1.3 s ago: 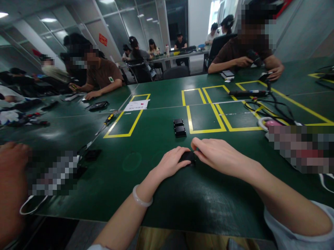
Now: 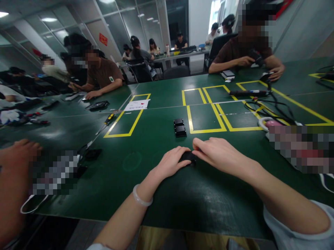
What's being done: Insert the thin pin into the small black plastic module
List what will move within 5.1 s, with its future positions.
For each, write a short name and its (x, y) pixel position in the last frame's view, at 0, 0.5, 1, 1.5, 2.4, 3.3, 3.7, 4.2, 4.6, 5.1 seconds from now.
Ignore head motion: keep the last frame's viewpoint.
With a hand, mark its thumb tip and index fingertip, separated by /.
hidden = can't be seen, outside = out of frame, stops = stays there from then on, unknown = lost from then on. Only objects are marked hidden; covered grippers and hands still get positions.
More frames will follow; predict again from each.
right hand: (195, 152)/(198, 152) (194, 151)/(198, 151) (197, 152)/(197, 151) (198, 151)/(197, 150) (199, 149)/(201, 150) (199, 143)/(200, 143) (195, 143)/(200, 143) stops

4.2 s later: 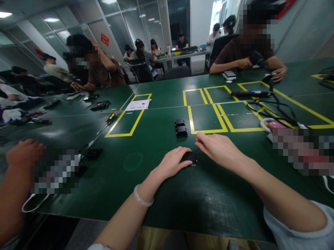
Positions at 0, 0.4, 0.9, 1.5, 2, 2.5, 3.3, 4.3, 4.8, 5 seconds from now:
right hand: (197, 143)/(199, 144) (195, 145)/(199, 144) (196, 144)/(199, 144) (199, 145)/(198, 144) (196, 143)/(200, 143) (197, 144)/(199, 143) (198, 145)/(199, 146) (194, 150)/(198, 150) (198, 147)/(198, 148) (199, 144)/(200, 145)

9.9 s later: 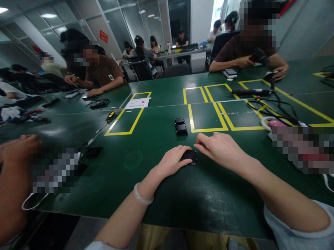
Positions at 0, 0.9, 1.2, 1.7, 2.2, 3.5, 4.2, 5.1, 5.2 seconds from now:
right hand: (196, 145)/(201, 145) (196, 149)/(199, 150) (198, 149)/(197, 148) (197, 150)/(198, 152) (198, 151)/(198, 151) (198, 152)/(198, 152) (196, 148)/(199, 149) (202, 140)/(202, 140) (201, 139)/(201, 140)

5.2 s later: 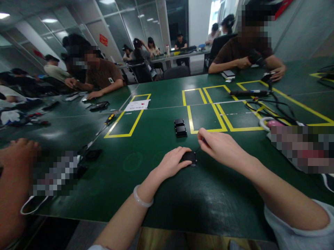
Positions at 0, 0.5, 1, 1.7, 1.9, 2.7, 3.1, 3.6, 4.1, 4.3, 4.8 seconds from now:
thin metal pin: (198, 147) (198, 147) (196, 149) (197, 149) (196, 149) (198, 148) (197, 149) (196, 149) (195, 152) stops
right hand: (201, 141)/(201, 141) (199, 141)/(199, 141) (197, 145)/(197, 144) (197, 144)/(199, 144) (198, 145)/(198, 143) (201, 144)/(200, 144) (198, 145)/(198, 145) (198, 146)/(198, 146) (197, 151)/(197, 151) (193, 151)/(198, 152) (194, 150)/(199, 151)

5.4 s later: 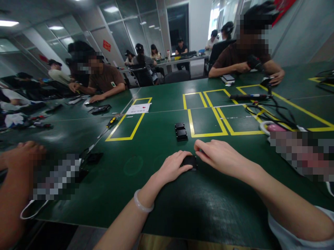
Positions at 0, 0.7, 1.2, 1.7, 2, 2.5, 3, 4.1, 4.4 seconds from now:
right hand: (197, 153)/(199, 154) (198, 156)/(200, 156) (198, 144)/(201, 146) (198, 145)/(201, 147) (199, 145)/(201, 146) (199, 149)/(202, 150) (200, 148)/(202, 149) (199, 148)/(197, 147) (198, 147)/(199, 147)

